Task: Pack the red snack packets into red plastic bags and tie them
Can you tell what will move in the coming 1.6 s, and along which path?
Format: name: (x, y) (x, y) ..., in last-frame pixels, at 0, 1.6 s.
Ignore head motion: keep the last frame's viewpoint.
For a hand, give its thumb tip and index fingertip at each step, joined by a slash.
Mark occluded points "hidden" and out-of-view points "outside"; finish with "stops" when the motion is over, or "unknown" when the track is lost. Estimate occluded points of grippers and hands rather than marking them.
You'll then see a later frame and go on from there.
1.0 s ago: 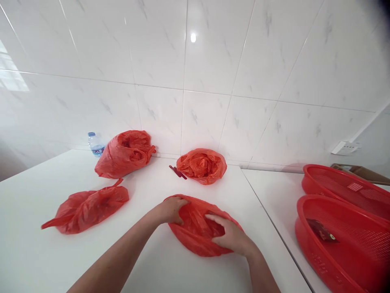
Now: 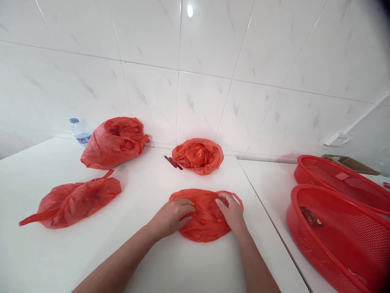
red plastic bag with loop handles: (204, 216) (204, 207)
right hand: (218, 199)/(217, 195) (305, 241)/(307, 229)

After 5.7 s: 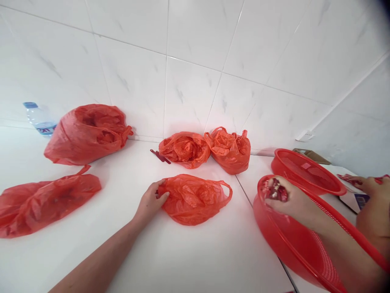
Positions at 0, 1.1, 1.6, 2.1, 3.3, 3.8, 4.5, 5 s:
handful of red snack packets: (275, 191) (188, 202) (188, 202) (188, 202) hidden hidden (186, 188) (186, 188)
dark red snack packet with gold lettering: hidden hidden hidden (234, 181) (205, 193) (194, 194) (181, 193) (176, 190)

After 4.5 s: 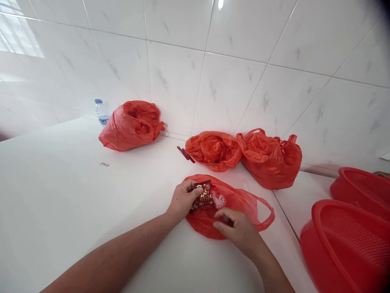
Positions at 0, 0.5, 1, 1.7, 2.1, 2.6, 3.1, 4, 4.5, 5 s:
dark red snack packet with gold lettering: (203, 195) (198, 190) (198, 186) (210, 207) (225, 201) (223, 202) (215, 204) (216, 206) (219, 201) (219, 205)
left hand: (203, 188)/(202, 188) (198, 184)/(197, 185) (196, 180)/(196, 180) (213, 203)/(212, 203) (216, 220)/(213, 207) (213, 208)/(214, 198) (210, 207)/(215, 201) (214, 214)/(218, 194) (211, 207)/(212, 191) (200, 195)/(207, 190)
right hand: (217, 223)/(216, 226) (221, 208)/(218, 200) (230, 198)/(239, 182) (219, 203)/(216, 202) (236, 198)/(237, 206) (234, 198)/(235, 206) (225, 203)/(223, 208) (224, 201)/(224, 209) (226, 201)/(225, 201) (227, 200)/(225, 203)

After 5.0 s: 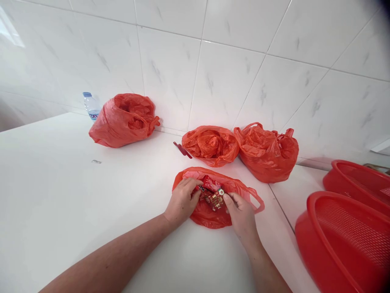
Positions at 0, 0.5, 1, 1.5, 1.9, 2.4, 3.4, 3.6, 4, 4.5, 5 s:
red plastic bag with loop handles: (214, 198) (214, 198) (214, 198) (214, 198) (221, 203) (220, 203) (224, 225) (219, 226) (215, 226) (215, 226) (218, 230)
handful of red snack packets: (207, 186) (204, 187) (205, 192) (206, 187) (200, 193) (200, 193) (218, 203) (216, 203) hidden hidden hidden
dark red snack packet with gold lettering: (216, 199) (212, 199) (226, 197) (218, 198) (218, 200) (218, 200) (227, 220) (220, 224) (215, 226) (216, 224) (218, 224)
left hand: (197, 190)/(204, 185) (200, 200)/(207, 180) (198, 197)/(205, 182) (204, 193)/(207, 181) (191, 186)/(195, 176) (179, 183)/(181, 183) (189, 182)/(187, 184) (195, 187)/(192, 189) (203, 195)/(203, 197) (206, 201)/(205, 204) (201, 203)/(204, 208)
right hand: (225, 194)/(222, 197) (211, 190)/(211, 180) (229, 189)/(225, 189) (223, 189)/(223, 178) (252, 186)/(263, 176) (257, 188)/(258, 200) (258, 185)/(243, 190) (239, 189)/(220, 186) (206, 201)/(203, 199) (217, 199)/(204, 203) (218, 208)/(212, 198)

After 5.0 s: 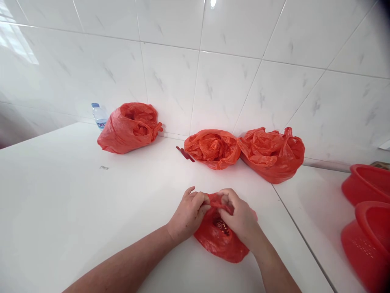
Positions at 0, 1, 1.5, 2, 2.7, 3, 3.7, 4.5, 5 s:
red plastic bag with loop handles: (222, 230) (219, 226) (220, 212) (221, 211) (217, 204) (214, 206) (209, 204) (211, 212) (214, 210)
handful of red snack packets: hidden hidden (213, 213) (218, 200) (214, 194) (214, 194) (212, 195) (216, 199) (216, 199)
dark red snack packet with gold lettering: (222, 226) (220, 225) hidden hidden hidden hidden hidden (219, 216) (222, 214)
left hand: (205, 205)/(208, 209) (204, 201)/(204, 202) (191, 183)/(193, 188) unknown
right hand: (222, 209)/(216, 200) (220, 207)/(215, 194) (257, 186)/(253, 183) (235, 214)/(234, 186) (243, 196)/(245, 178) (236, 192)/(239, 181) (228, 204)/(220, 193) (224, 224)/(217, 204) (224, 203)/(227, 193)

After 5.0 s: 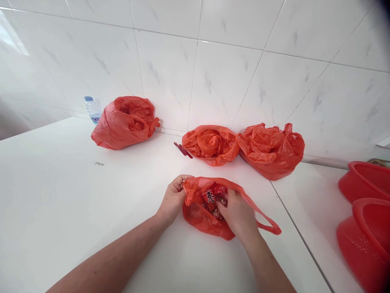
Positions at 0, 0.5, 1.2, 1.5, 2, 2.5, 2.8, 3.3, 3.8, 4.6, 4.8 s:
red plastic bag with loop handles: (211, 208) (217, 205) (217, 199) (218, 200) (212, 220) (210, 219) (208, 213) (211, 219) (206, 215) (203, 207) (207, 204)
handful of red snack packets: (214, 195) (214, 195) (219, 188) (219, 189) hidden hidden hidden hidden (207, 204) (200, 192) (204, 188)
dark red snack packet with gold lettering: (219, 211) (227, 199) hidden hidden hidden hidden hidden hidden hidden hidden hidden
left hand: (198, 188)/(195, 183) (199, 189)/(197, 184) (188, 182)/(188, 178) (189, 182)/(193, 181) (197, 183)/(194, 197) (197, 185)/(195, 195) (182, 178)/(177, 167) (204, 213)/(201, 212) (201, 209)/(202, 203) (193, 199)/(199, 182) (192, 201)/(198, 183)
right hand: (221, 200)/(224, 190) (232, 193)/(232, 195) (252, 183)/(272, 176) (255, 183)/(250, 173) (220, 202)/(216, 189) (223, 192)/(217, 186) (240, 184)/(228, 187) (237, 184)/(225, 190) (224, 193)/(217, 189) (214, 197)/(216, 187) (222, 191)/(224, 187)

